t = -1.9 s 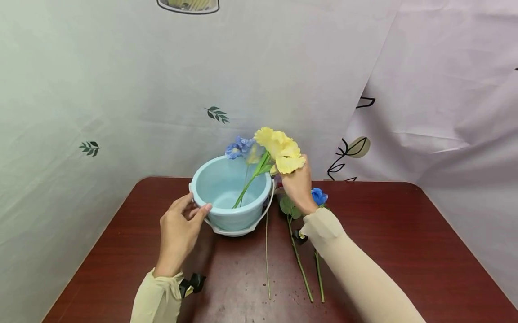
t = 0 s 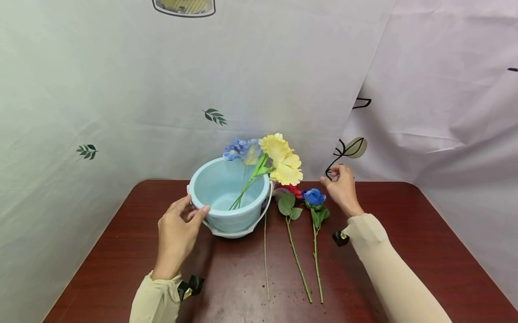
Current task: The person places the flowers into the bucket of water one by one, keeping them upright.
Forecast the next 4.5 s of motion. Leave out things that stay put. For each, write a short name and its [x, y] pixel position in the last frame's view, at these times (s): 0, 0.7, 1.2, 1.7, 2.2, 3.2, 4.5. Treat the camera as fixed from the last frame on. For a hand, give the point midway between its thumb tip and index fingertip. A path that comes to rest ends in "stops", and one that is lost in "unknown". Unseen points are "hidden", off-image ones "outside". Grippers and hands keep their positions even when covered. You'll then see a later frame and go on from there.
blue rose: [315, 203] [313, 200] [311, 202] [311, 202] [313, 197] [325, 160] [342, 125]
right hand: [324, 174] [313, 197] [314, 203] [316, 202] [317, 196] [327, 155] [337, 122]

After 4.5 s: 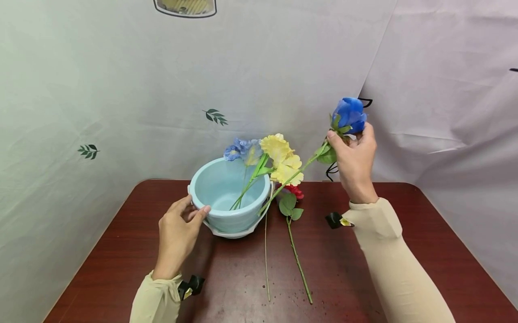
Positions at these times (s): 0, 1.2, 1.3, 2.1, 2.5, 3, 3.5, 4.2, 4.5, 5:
blue rose: [343, 126] [287, 142] [283, 144] [262, 159] stops
right hand: [337, 123] [282, 139] [278, 141] [260, 159] [260, 160] [270, 157] [292, 150] [322, 154] [317, 167] [307, 181]

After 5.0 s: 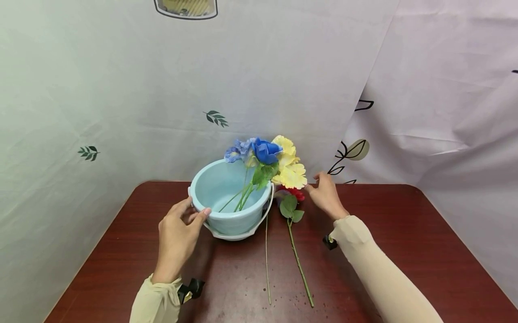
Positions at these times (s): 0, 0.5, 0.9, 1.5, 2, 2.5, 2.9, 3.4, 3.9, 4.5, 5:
red rose: [289, 205] [289, 205] [289, 205] [290, 203] [291, 203] [294, 198] [295, 197] [299, 192] [311, 173] [337, 150] [347, 141]
right hand: [308, 182] [296, 202] [293, 205] [298, 203] [298, 201] [297, 201] [296, 203] [299, 195] [309, 182] [329, 158] [330, 146]

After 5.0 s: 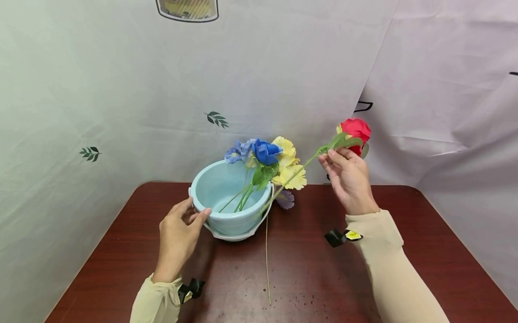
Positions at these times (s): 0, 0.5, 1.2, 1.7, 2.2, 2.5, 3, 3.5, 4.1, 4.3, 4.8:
red rose: [346, 141] [334, 137] [287, 157] [281, 163] [284, 165] [289, 167] stops
right hand: [329, 146] [306, 144] [267, 171] [259, 179] [263, 182] [269, 183] [277, 189] [303, 183] [299, 196] [289, 202] [272, 212]

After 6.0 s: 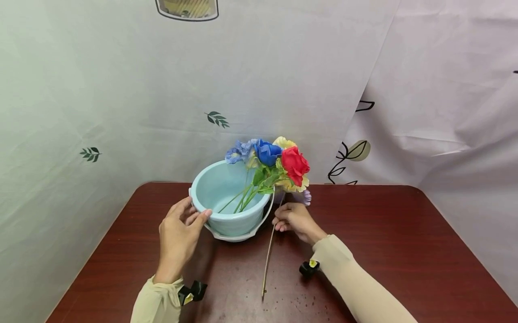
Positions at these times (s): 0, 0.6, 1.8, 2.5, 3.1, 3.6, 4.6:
purple iris flower: [276, 221] [303, 199] [330, 156] [301, 157] [277, 168] [269, 174] [275, 173]
right hand: [271, 217] [294, 205] [311, 166] [277, 167] [252, 184] [250, 192] [260, 193]

